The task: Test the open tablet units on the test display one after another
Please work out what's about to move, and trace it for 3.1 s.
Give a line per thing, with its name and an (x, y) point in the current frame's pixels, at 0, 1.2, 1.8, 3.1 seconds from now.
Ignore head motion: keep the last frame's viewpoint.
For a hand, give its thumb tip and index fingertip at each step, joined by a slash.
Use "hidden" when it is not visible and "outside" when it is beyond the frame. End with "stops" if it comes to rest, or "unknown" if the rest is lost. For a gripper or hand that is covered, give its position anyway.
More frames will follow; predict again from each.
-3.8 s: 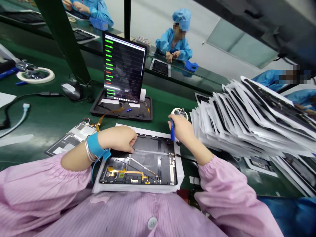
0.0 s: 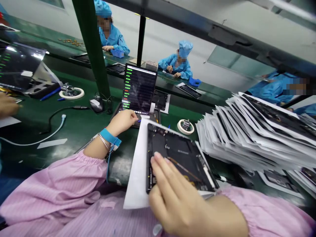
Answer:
open tablet unit on white foam sheet: (175, 160) (153, 164) (153, 164) (157, 162)
left hand: (138, 120)/(136, 122) (141, 150)/(143, 152) (141, 151)/(143, 153) (141, 108)/(142, 97)
right hand: (155, 192)/(147, 201) (147, 152)/(147, 153) (147, 151)/(147, 152) (148, 146)/(151, 150)

